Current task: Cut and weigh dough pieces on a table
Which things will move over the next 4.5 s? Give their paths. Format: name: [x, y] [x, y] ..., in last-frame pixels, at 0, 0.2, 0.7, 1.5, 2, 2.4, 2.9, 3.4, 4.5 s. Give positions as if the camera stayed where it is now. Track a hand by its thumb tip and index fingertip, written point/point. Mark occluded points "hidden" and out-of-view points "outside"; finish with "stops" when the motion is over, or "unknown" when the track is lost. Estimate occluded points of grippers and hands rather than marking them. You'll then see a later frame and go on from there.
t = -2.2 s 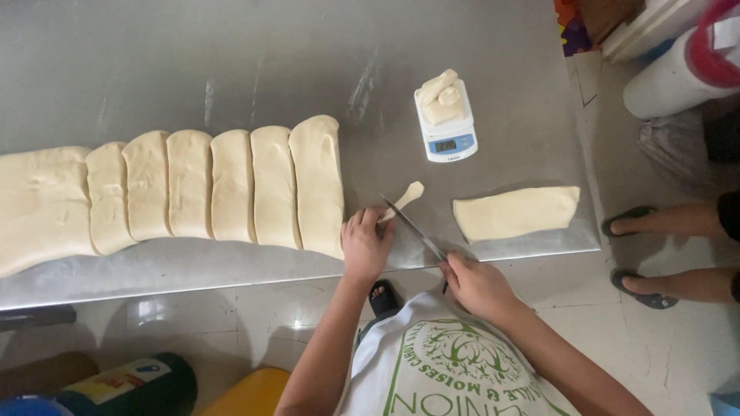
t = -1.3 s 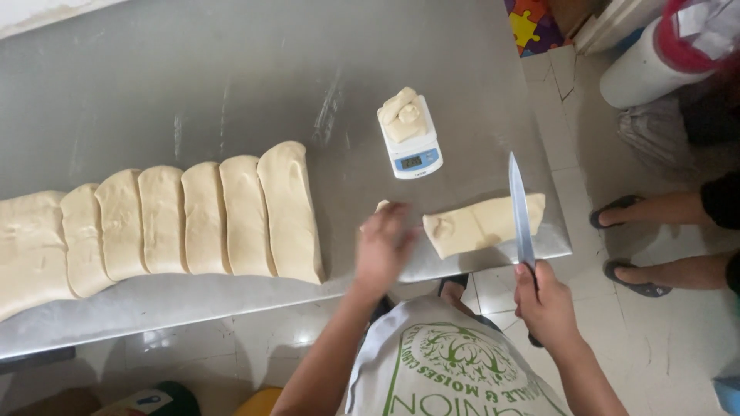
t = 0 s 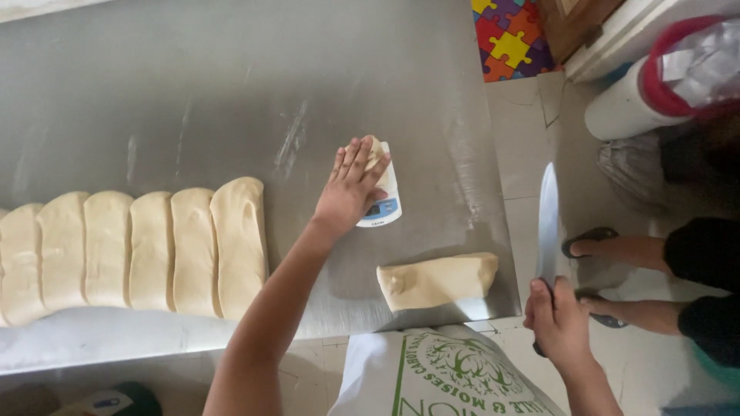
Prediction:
kitchen knife: [547, 248] [544, 252] [576, 292] [453, 289] [445, 290] [437, 284] [469, 308] [474, 328] [457, 294]
lumpy dough portion: [370, 157] [367, 153] [433, 56] [465, 94] stops
cut dough portion: hidden hidden hidden hidden hidden [417, 296] [372, 190] [369, 172] [373, 160]
left hand: [388, 196]/[384, 152] [357, 163]/[365, 156] [430, 60]/[431, 38] [466, 328]/[485, 309] [418, 279]/[403, 246] [430, 313]/[423, 283] [367, 210]/[389, 174] [364, 172]/[386, 162] [435, 268]/[433, 247]
right hand: [541, 284]/[538, 302] [534, 284]/[532, 301] [554, 314]/[541, 333] [461, 330]/[469, 333] [454, 336]/[457, 337] [449, 337]/[454, 334] [455, 340]/[457, 355] [461, 358]/[456, 374] [460, 333]/[467, 342]

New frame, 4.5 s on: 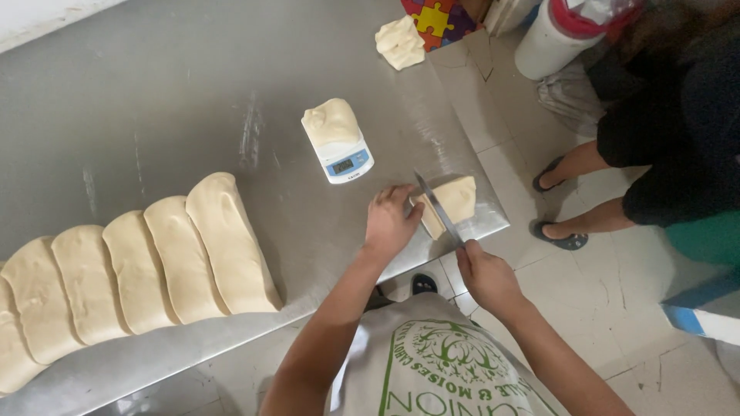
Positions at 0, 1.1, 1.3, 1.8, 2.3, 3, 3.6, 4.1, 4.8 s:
kitchen knife: [446, 222] [460, 231] [461, 233] [490, 241] [474, 221] [347, 160] [353, 158] [444, 193] [545, 270]
cut dough portion: [331, 124] [331, 124] [331, 124] [331, 124] [331, 124] [331, 124] [331, 124] [334, 121] [305, 55]
dough sliver: hidden [367, 190] [322, 102] [324, 109] hidden hidden hidden hidden hidden
left hand: [419, 204]/[412, 187] [360, 200]/[355, 183] [324, 122]/[317, 113] [261, 107]/[265, 96] [331, 141]/[334, 102] [318, 148]/[312, 143] [268, 194]/[270, 182] [316, 143]/[316, 119] [288, 43]/[295, 41]
right hand: [459, 254]/[468, 263] [463, 260]/[467, 274] [462, 262]/[465, 277] [482, 267]/[478, 282] [465, 249]/[462, 264] [368, 182]/[383, 193] [374, 190]/[385, 195] [446, 223]/[453, 239] [533, 282]/[518, 297]

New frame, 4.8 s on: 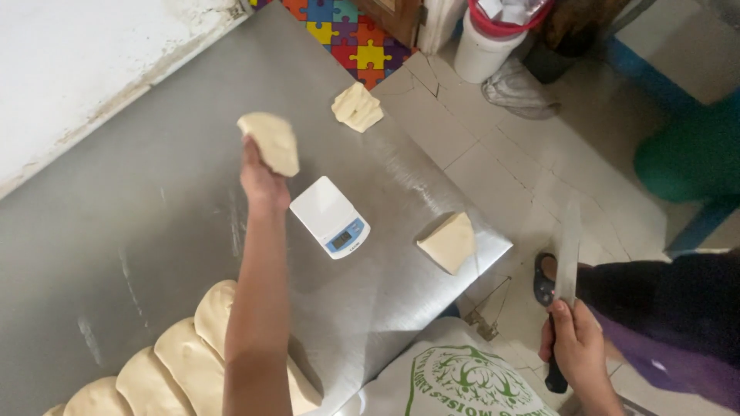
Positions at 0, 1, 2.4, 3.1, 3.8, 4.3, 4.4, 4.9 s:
kitchen knife: [565, 287] [529, 259] [478, 257] [449, 252] [493, 270] [532, 202] [533, 192] [432, 244]
flat dough piece: [447, 243] [444, 257] [320, 203] [320, 203] [308, 183] [339, 51] [338, 71] [335, 77]
cut dough portion: [271, 142] [391, 138] stops
left hand: [253, 141]/[258, 134] [448, 280]/[447, 233] [228, 309]/[226, 298] [249, 303]/[239, 288] [289, 184]/[293, 179] [339, 64]/[334, 37] [348, 74]/[345, 61] [240, 236]/[219, 217]
right hand: [558, 302]/[550, 320] [532, 281]/[534, 299] [482, 283]/[485, 297] [458, 280]/[463, 292] [493, 291]/[492, 308] [532, 224]/[531, 241] [532, 215]/[531, 232] [431, 279]/[442, 275]

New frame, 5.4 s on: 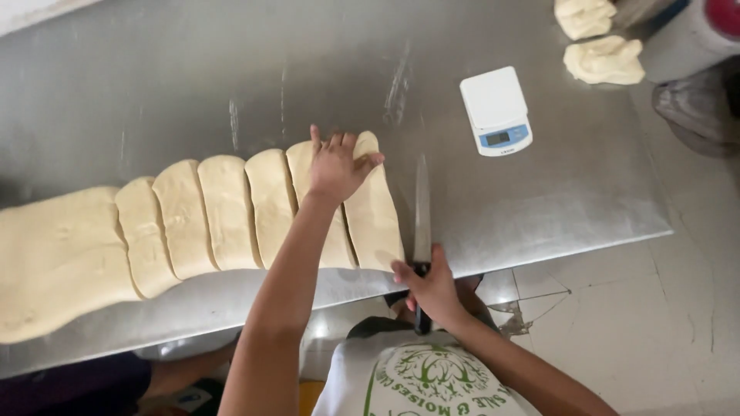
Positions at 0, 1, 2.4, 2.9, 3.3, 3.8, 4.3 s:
kitchen knife: [422, 240] [651, 142] [508, 241] [470, 237] [470, 234] [647, 208] [653, 214]
long dough strip: [372, 205] [505, 206] [497, 210] stops
rounded dough chunk: hidden hidden hidden [445, 219] [454, 261] [516, 73] [504, 83]
left hand: [383, 154]/[354, 136] [436, 235]/[400, 208] [450, 206]/[442, 177] [458, 227]/[441, 189] [461, 283]/[456, 243] [519, 81]/[531, 47] [521, 94]/[528, 36]
right hand: [393, 260]/[416, 256] [635, 174]/[654, 174] [511, 277]/[517, 278] [484, 277]/[486, 274] [486, 274]/[494, 281] [635, 234]/[633, 247] [648, 233]/[643, 248]

